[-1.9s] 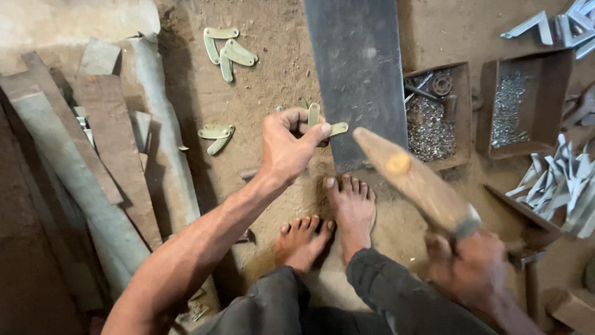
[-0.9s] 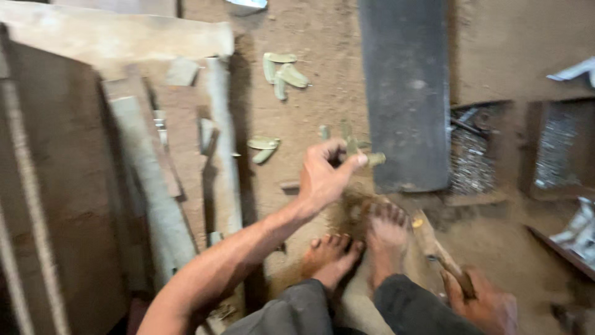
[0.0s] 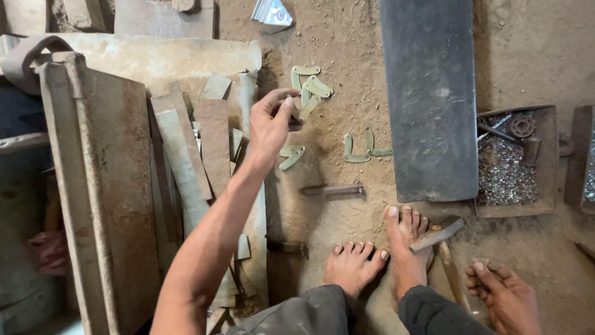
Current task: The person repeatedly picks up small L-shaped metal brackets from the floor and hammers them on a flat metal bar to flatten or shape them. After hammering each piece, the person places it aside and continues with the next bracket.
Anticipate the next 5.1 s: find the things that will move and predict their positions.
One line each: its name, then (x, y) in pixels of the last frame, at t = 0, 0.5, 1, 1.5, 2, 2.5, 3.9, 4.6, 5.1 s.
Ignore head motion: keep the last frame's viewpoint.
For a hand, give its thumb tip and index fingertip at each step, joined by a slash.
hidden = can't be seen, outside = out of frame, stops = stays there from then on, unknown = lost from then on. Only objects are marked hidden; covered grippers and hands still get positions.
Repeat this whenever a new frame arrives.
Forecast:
brass L-shaped bracket: (305, 112) (297, 135) (295, 88) hidden hidden hidden hidden hidden hidden
brass L-shaped bracket: hidden hidden hidden (317, 121) (340, 111) (357, 111) stops
bunch of brass brackets: (310, 84) (310, 84) (310, 84) (310, 84) (310, 84) (310, 84) (316, 87) (295, 92) (295, 92)
left hand: (292, 99)/(299, 91) (290, 128)/(289, 116) (288, 85)/(283, 87) (317, 102)/(330, 90) (340, 90)/(345, 78) (314, 82)/(320, 72) (325, 76)/(325, 66) (273, 91)/(274, 92) (289, 151)/(291, 145)
right hand: (478, 260)/(472, 257) (473, 259)/(468, 256) (470, 258)/(465, 254) (471, 257)/(467, 253) (472, 257)/(467, 253) (469, 250)/(463, 246) stops

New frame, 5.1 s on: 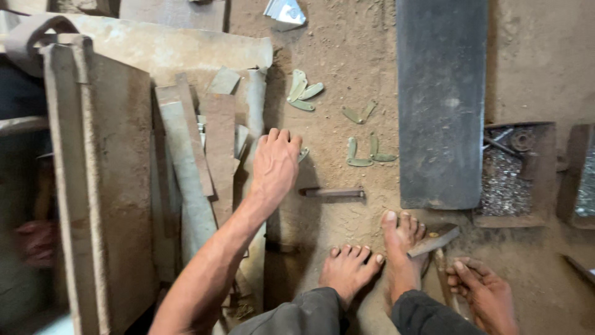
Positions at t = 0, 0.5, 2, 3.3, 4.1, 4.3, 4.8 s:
wooden-handled pointed hammer: (440, 258) (440, 258) (440, 258) (482, 207) (469, 195) (484, 210) (472, 199)
brass V-shaped bracket: (301, 154) hidden (356, 124) stops
brass L-shaped bracket: (356, 156) (356, 156) (392, 147) (406, 155) stops
left hand: (292, 150)/(294, 145) (351, 110)/(348, 117) (389, 151)/(387, 146) (403, 158)/(396, 154) stops
right hand: (458, 259)/(453, 255) (460, 268)/(454, 265) (443, 190)/(441, 186) (489, 263)/(499, 273) (478, 247)/(488, 257) (484, 247)/(493, 247) (479, 251)/(490, 250)

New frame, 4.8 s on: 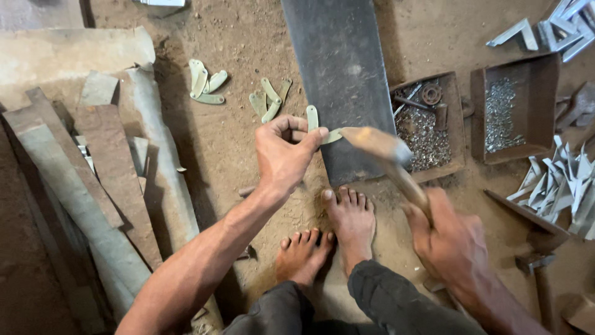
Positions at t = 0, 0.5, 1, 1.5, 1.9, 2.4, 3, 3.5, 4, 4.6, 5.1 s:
wooden-handled pointed hammer: (389, 160) (411, 181) (394, 230) (381, 219) (381, 219) (384, 212) (391, 178) (390, 174) (377, 167) (456, 197) (393, 236)
brass L-shaped bracket: (321, 128) (320, 128) (323, 140) (323, 154) (306, 134) (317, 141) (318, 141) (317, 141) (316, 142) (318, 140) (298, 146)
left hand: (321, 130)/(314, 132) (322, 130)/(313, 132) (321, 139)/(317, 140) (320, 160)/(316, 143) (309, 142)/(307, 138) (319, 150)/(317, 146) (320, 148)/(317, 148) (321, 147)/(319, 145) (320, 147)/(317, 144) (323, 144)/(318, 140) (300, 147)/(296, 145)
right hand: (406, 207)/(417, 202) (375, 211)/(382, 201) (409, 246)/(416, 241) (397, 204)/(397, 203) (341, 149)/(339, 138) (393, 249)/(400, 240) (408, 220)/(414, 221) (406, 218)/(411, 219) (399, 214)/(408, 211) (358, 206)/(361, 198) (407, 250)/(418, 246)

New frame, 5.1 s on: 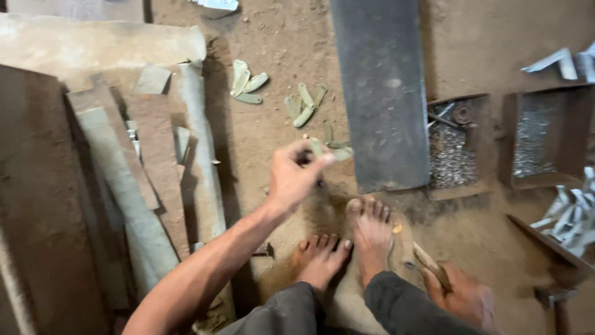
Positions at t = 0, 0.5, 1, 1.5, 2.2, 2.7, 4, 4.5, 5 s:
wooden-handled pointed hammer: (414, 249) (414, 241) (414, 241) (414, 241) (411, 240) (445, 224) (415, 198) (403, 232) (403, 232)
brass L-shaped bracket: (328, 152) (295, 101) stops
brass L-shaped bracket: (331, 136) (331, 136) (330, 150) (356, 149) (360, 162) (361, 162) (359, 162) (360, 154) (350, 154)
left hand: (329, 153)/(325, 151) (309, 147)/(312, 130) (323, 154)/(321, 141) (337, 153)/(338, 151) (352, 159)/(351, 160) (355, 157)/(351, 162) (355, 152)/(348, 156) (335, 153)/(337, 151) (340, 154)/(340, 148)
right hand: (423, 267)/(434, 264) (435, 246)/(432, 246) (420, 232)/(416, 221) (398, 206)/(404, 195) (416, 272)/(427, 257) (456, 275)/(463, 265) (413, 239)/(422, 231) (474, 220)/(469, 209) (458, 173)/(459, 164)

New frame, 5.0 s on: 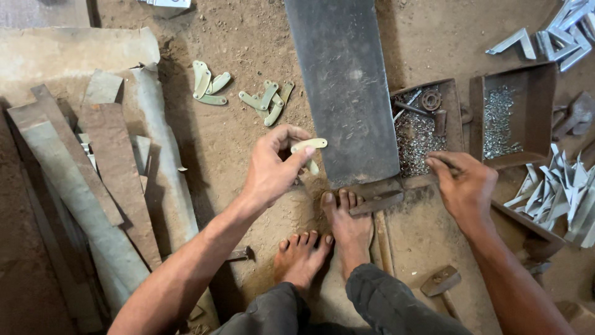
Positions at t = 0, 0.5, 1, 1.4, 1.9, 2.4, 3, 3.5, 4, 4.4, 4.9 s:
wooden-handled pointed hammer: (380, 220) (380, 220) (388, 220) (404, 185) (374, 162) (416, 194) (435, 233) (432, 243) stops
brass V-shaped bracket: (271, 112) (271, 112) (271, 112) (271, 112) (271, 112) (271, 112) (271, 112) (271, 112) (271, 112) (264, 94) (251, 73)
brass L-shaped bracket: (310, 151) (315, 147) (320, 151) (319, 151) (315, 151) (319, 148) (249, 118) hidden hidden hidden hidden
bunch of brass brackets: (209, 84) (209, 84) (209, 84) (209, 84) (209, 84) (209, 84) (209, 84) (209, 84) (219, 84) (204, 88) outside
left hand: (310, 150)/(311, 143) (312, 146)/(315, 143) (321, 148)/(320, 150) (322, 146)/(321, 149) (320, 144)/(319, 147) (323, 142)/(320, 145) (256, 109)/(256, 115) (181, 82)/(177, 53) (206, 67)/(201, 50) (207, 84)/(195, 77) outside
right hand: (429, 159)/(430, 150) (362, 173)/(371, 160) (402, 264)/(409, 256) (419, 233)/(422, 221) (400, 216)/(411, 216) (403, 221)/(415, 204) (339, 208)/(345, 197) (327, 198)/(335, 184) (327, 135)/(321, 107) (249, 107)/(247, 51) (252, 82)/(249, 49)

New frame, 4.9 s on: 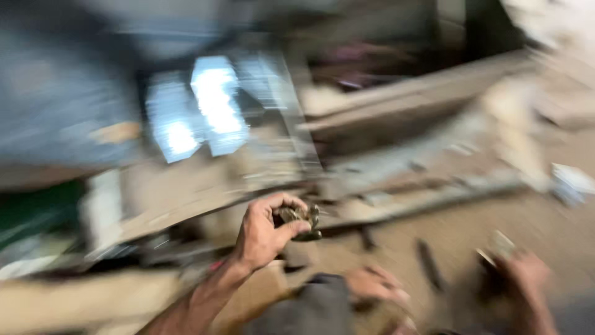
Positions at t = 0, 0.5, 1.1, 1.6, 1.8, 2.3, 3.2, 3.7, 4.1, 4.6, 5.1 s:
brass V-shaped bracket: (500, 248) hidden hidden (217, 180) stops
bunch of brass brackets: (302, 220) (163, 186) (163, 191) stops
short rusty iron bar: (430, 265) (430, 265) (430, 265) (430, 265) (430, 265) (430, 265) outside outside outside hidden hidden
short dark iron punch: (366, 237) (366, 237) (366, 237) (366, 237) (366, 237) (366, 237) (392, 319) outside outside hidden hidden
left hand: (304, 225)/(302, 211) (167, 182)/(155, 169) (271, 281)/(269, 279) (259, 283)/(255, 279) (263, 282)/(260, 279) (306, 256)/(308, 248) (397, 332)/(406, 324) outside outside outside outside/(427, 322)
right hand: (492, 248)/(518, 245) (408, 215)/(422, 205) (229, 166)/(231, 140) (308, 162)/(309, 145) (433, 190)/(433, 175) (480, 317)/(485, 312) outside/(398, 322) outside outside outside outside

